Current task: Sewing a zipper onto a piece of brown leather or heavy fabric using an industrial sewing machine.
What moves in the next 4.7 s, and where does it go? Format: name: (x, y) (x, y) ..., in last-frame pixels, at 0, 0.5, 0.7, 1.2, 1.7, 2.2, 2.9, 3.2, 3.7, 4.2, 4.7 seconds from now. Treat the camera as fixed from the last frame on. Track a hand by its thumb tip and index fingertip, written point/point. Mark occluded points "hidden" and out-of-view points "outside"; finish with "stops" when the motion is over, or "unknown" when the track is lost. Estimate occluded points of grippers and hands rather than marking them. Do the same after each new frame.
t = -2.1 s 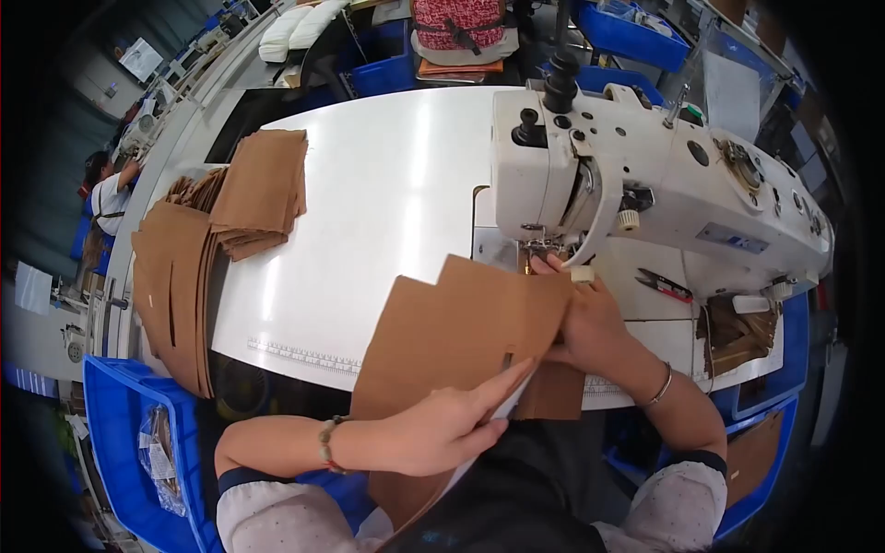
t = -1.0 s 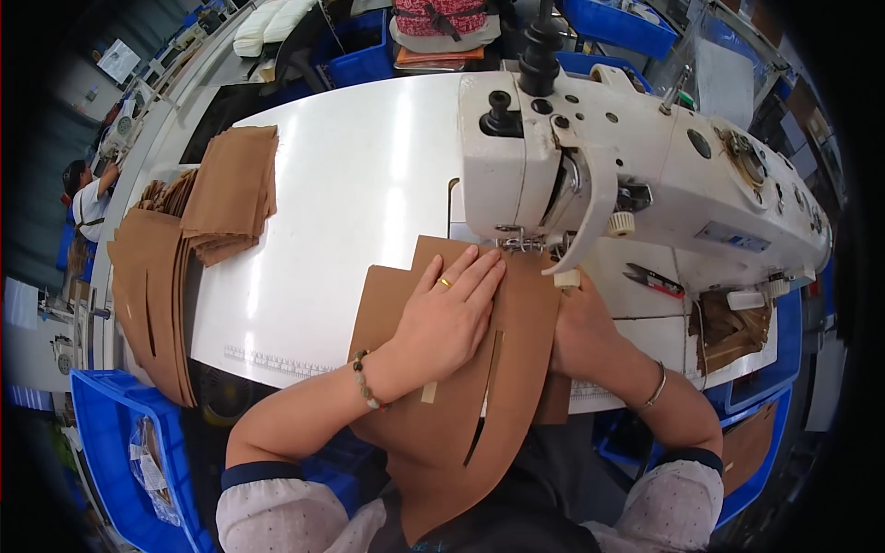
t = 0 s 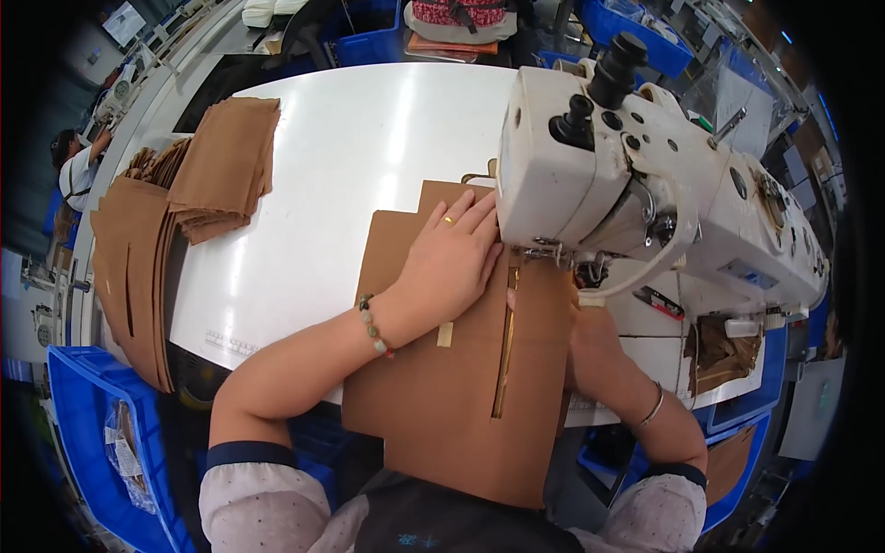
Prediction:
left hand: (496, 250)/(500, 210) (486, 310)/(504, 267) (486, 313)/(506, 271) (483, 314)/(506, 274) (480, 312)/(507, 272) (475, 309)/(509, 268) (475, 309)/(506, 274) (479, 310)/(503, 279) (500, 318)/(502, 282) (503, 315)/(500, 284) (506, 314)/(509, 272)
right hand: (526, 347)/(508, 291) (527, 352)/(510, 300) (526, 353)/(511, 303) (527, 356)/(513, 305) (526, 349)/(513, 300) (529, 350)/(515, 302) (525, 356)/(515, 303) (535, 345)/(524, 305) (513, 348)/(530, 303) (527, 344)/(542, 296) unknown

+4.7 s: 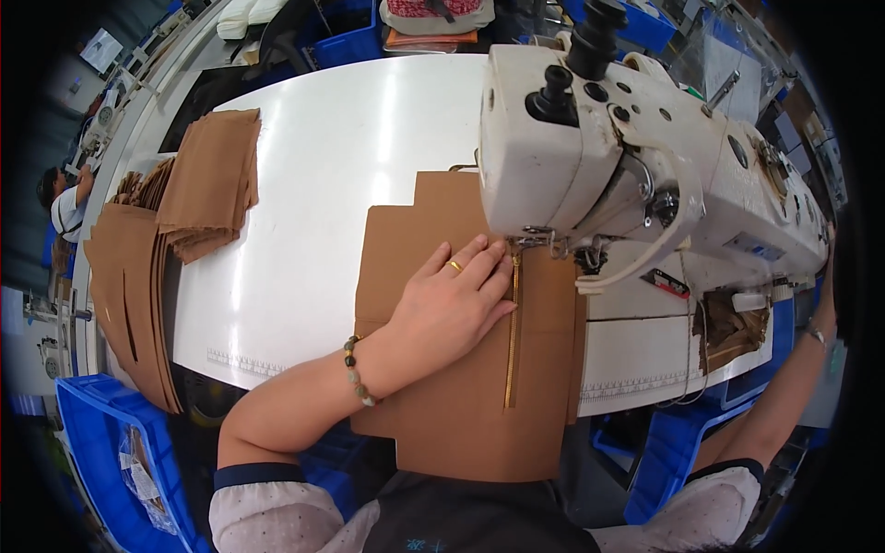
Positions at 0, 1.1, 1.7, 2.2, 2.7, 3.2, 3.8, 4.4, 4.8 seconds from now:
brown leather panel with zipper slot: (467, 329) (470, 328) (470, 329) (469, 327) (473, 329) (472, 327) (469, 311) stops
brown lining piece with gold zipper: (514, 332) (515, 331) (515, 333) (515, 332) (511, 333) (512, 330) (511, 313) (512, 303) (512, 301)
left hand: (507, 307)/(506, 263) (506, 301)/(502, 259) (506, 304)/(498, 275) (504, 304)/(501, 259) (497, 316)/(502, 270) (495, 324)/(508, 271) (500, 310)/(500, 260) (498, 303)/(502, 259) (496, 420)/(505, 336)

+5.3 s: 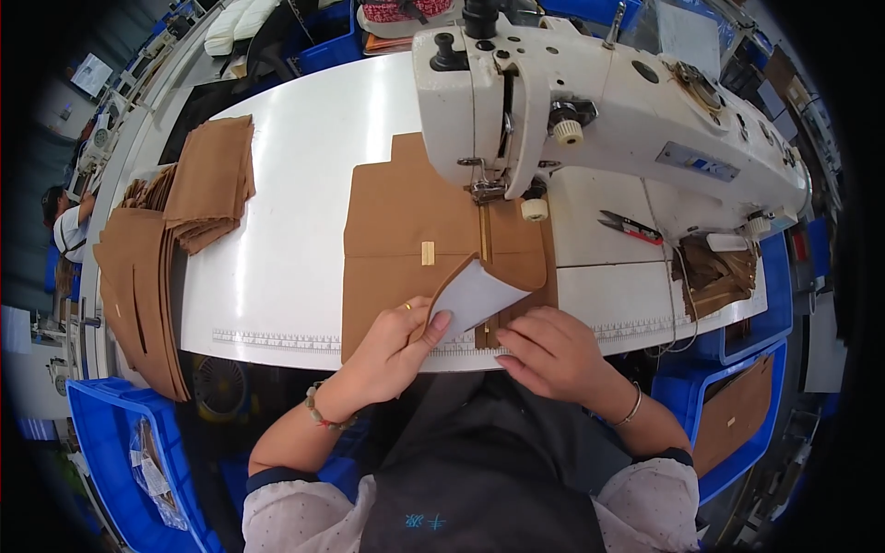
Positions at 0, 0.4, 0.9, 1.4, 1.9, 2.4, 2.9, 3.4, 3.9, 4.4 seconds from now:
brown leather panel with zipper slot: (447, 260) (441, 257) (443, 259) (446, 260) (446, 261) (448, 262) (448, 260) (448, 256) (445, 225) (444, 213)
brown lining piece with gold zipper: (495, 311) (490, 303) (487, 260) (486, 258) (487, 259) (488, 260) (485, 260) (485, 257) (486, 233) (484, 228)
left hand: (448, 315)/(440, 332) (438, 304)/(431, 336) (461, 348)/(469, 327) (457, 378)/(487, 340) (455, 381)/(487, 341) (486, 412)/(488, 346) (469, 364)/(485, 325) (476, 338)/(476, 266) (479, 291)/(471, 223) (470, 300)/(466, 244)
right hand: (510, 350)/(515, 338) (502, 352)/(496, 335) (507, 365)/(499, 345) (514, 378)/(497, 353) (513, 375)/(497, 352) (558, 347)/(564, 335) (502, 364)/(493, 337) (503, 361)/(496, 332) (501, 319)/(496, 287) (500, 315)/(497, 259)

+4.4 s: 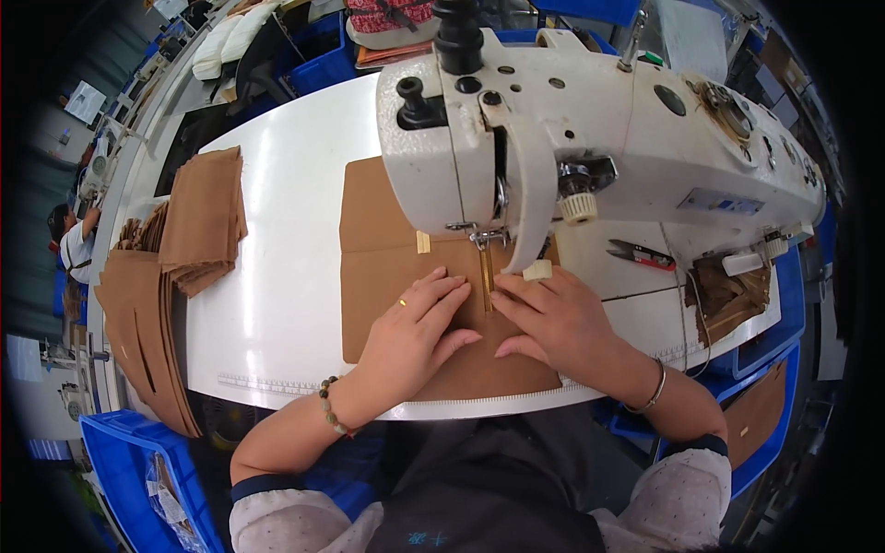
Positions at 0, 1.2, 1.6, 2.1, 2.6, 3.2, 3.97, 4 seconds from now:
brown leather panel with zipper slot: (442, 252) (427, 241) (415, 241) (410, 227) (415, 222) (415, 216) stops
left hand: (473, 342)/(466, 284) (482, 324)/(480, 271) (482, 321)/(474, 269) (481, 318)/(474, 263) (482, 316)/(476, 263) (485, 310)/(475, 255) stops
right hand: (505, 355)/(500, 299) (502, 326)/(501, 277) (505, 323)/(504, 277) (501, 325)/(503, 274) (522, 271)/(515, 261) (500, 302)/(500, 262) stops

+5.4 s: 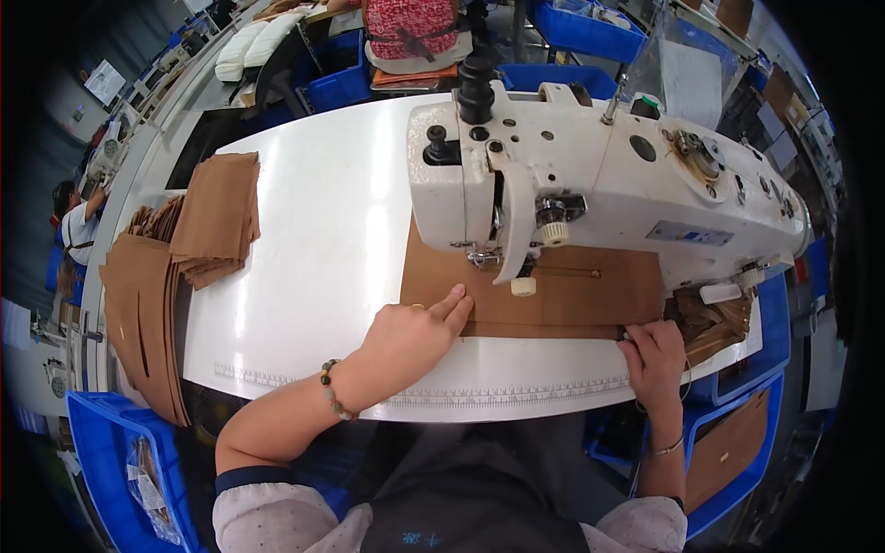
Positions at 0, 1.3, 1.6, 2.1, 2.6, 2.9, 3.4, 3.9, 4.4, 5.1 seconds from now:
brown leather panel with zipper slot: (532, 276) (529, 270) (533, 272) (561, 278) (536, 279) (527, 275) (505, 268) (484, 265) (482, 265) (480, 272)
brown lining piece with gold zipper: (553, 272) (560, 263) (564, 263) (571, 279) (549, 299) (514, 302) (502, 282) (500, 283) (496, 285) (493, 287)
left hand: (441, 328)/(464, 297) (500, 305)/(525, 273) (496, 298)/(520, 271) (507, 323)/(534, 285) (467, 313)/(478, 292) (456, 307)/(471, 299) (426, 330)/(431, 301) (472, 236)/(475, 193) (469, 229)/(476, 201) (396, 233)/(395, 211)
right hand: (627, 344)/(634, 323) (809, 238)/(798, 226) (810, 234)/(807, 236) (553, 323)/(553, 298) (529, 406)/(523, 366) (525, 328)/(522, 298) (507, 301)/(510, 288) (508, 300)/(504, 288) (510, 304)/(505, 289) (490, 354)/(497, 292)

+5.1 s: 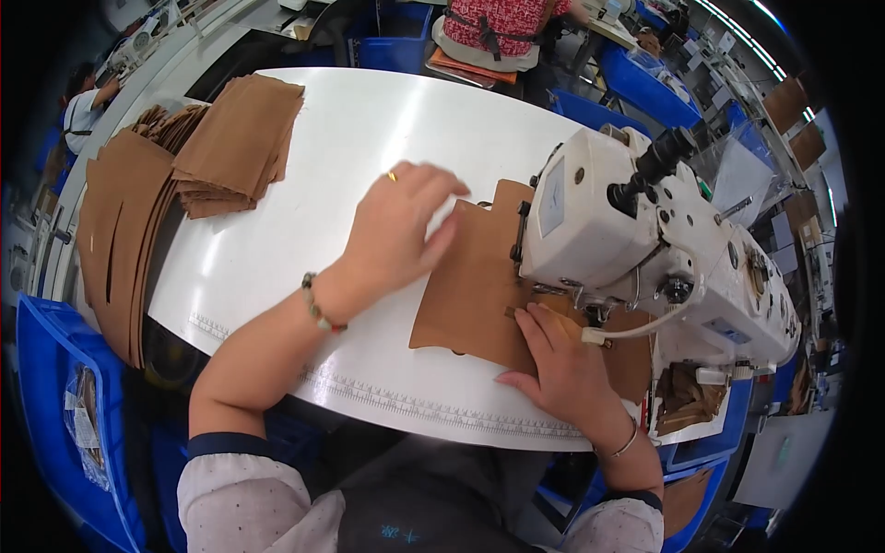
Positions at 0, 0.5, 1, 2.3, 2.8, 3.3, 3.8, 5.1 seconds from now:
brown leather panel with zipper slot: (514, 293) (526, 296) (528, 298) (533, 288) (535, 287) (532, 285) (538, 300) (546, 308)
brown lining piece with gold zipper: (523, 312) (542, 295) (558, 308) (561, 306) (561, 307) (561, 305) (544, 297) (593, 308)
left hand: (448, 228)/(456, 204) (488, 342)/(500, 305) (494, 330)/(508, 297) (496, 328)/(514, 294) (500, 325)/(516, 294) (499, 326)/(515, 295) (495, 334)/(506, 296) unknown
right hand: (501, 378)/(525, 318) (508, 373)/(535, 306) (656, 369)/(670, 342) (806, 347)/(796, 338) (809, 336)/(799, 335) (796, 357)/(790, 346) (549, 351)/(555, 328) (529, 331)/(531, 323)

